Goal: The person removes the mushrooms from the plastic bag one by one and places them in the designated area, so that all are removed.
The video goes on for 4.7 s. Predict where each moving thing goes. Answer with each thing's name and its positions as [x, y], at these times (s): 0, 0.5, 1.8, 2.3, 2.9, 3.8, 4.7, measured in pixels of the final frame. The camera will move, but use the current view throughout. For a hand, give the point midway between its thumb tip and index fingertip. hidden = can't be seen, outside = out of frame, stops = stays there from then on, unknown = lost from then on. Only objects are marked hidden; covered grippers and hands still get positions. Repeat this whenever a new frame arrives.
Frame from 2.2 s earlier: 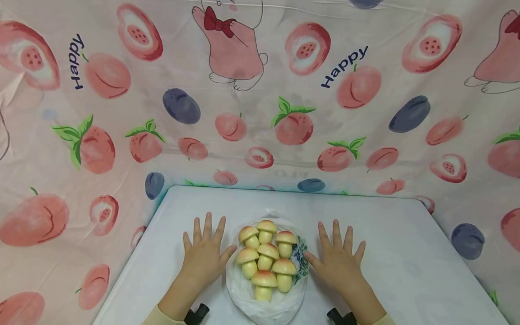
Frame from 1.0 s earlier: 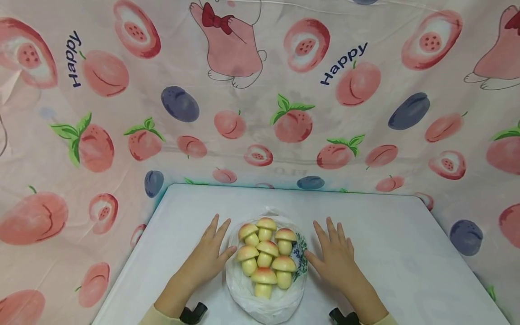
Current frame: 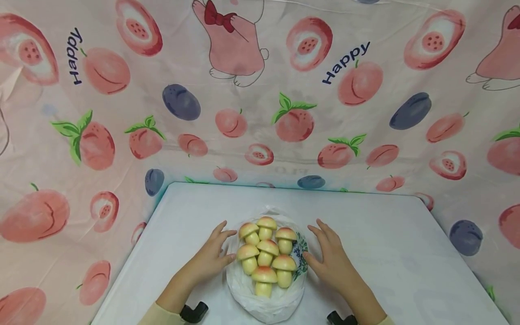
left hand: [239, 242] [242, 249] [245, 253] [244, 256] [243, 256] stops
right hand: [307, 239] [304, 242] [297, 249] [294, 252] [291, 257] [287, 260] [284, 261]

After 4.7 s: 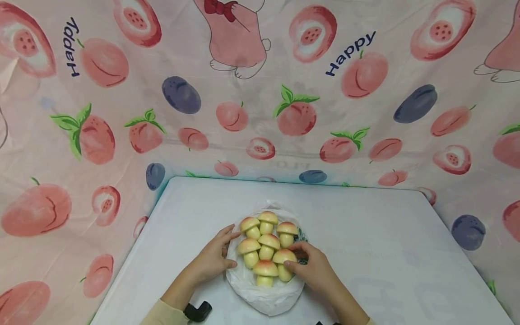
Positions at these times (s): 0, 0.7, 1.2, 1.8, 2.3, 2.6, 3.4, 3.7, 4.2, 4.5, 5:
yellow toy mushroom with reddish cap: [284, 263] [285, 263] [287, 259] [289, 252] [295, 246] [299, 244] [308, 231] [311, 229] [318, 225] [321, 224] [326, 224]
right hand: [286, 255] [287, 254] [290, 251] [293, 244] [299, 239] [302, 235] [312, 223] [315, 221] [321, 217] [323, 216] [329, 217]

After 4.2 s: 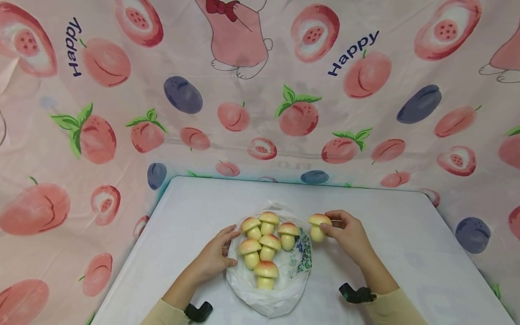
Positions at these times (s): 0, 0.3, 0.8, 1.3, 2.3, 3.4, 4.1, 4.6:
yellow toy mushroom with reddish cap: [319, 227] [322, 225] [328, 225] stops
right hand: [323, 218] [325, 217] [331, 218] [333, 217] [330, 217] [341, 219] [343, 219] [330, 220]

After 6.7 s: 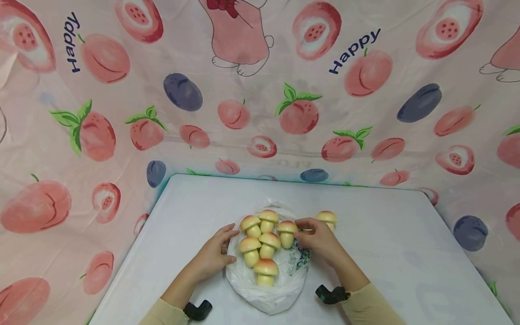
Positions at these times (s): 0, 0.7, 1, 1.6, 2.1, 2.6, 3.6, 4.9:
yellow toy mushroom with reddish cap: [288, 233] [287, 233] [286, 233] [289, 234] [293, 236] [299, 237] [320, 242] [329, 249]
right hand: [295, 228] [290, 225] [290, 225] [292, 226] [296, 229] [303, 230] [324, 234] [334, 240]

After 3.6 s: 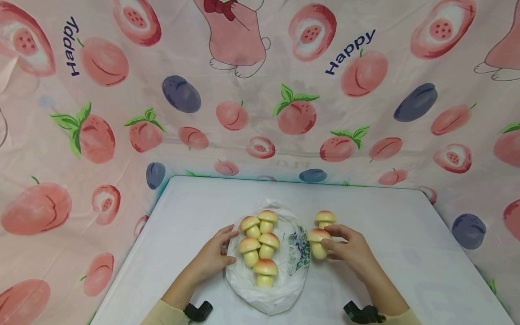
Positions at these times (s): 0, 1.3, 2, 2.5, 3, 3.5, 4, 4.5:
yellow toy mushroom with reddish cap: [319, 242] [328, 249] stops
right hand: [322, 234] [333, 240] [333, 239] [334, 237] [334, 237] [337, 236] [342, 237] [346, 236]

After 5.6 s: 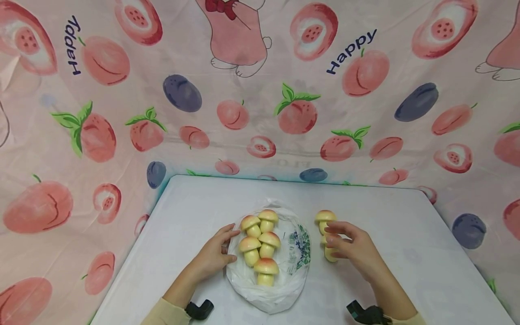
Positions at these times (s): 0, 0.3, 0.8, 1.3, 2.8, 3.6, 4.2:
right hand: [326, 230] [318, 230] [306, 232] [296, 234] [277, 237] [273, 237] [273, 238]

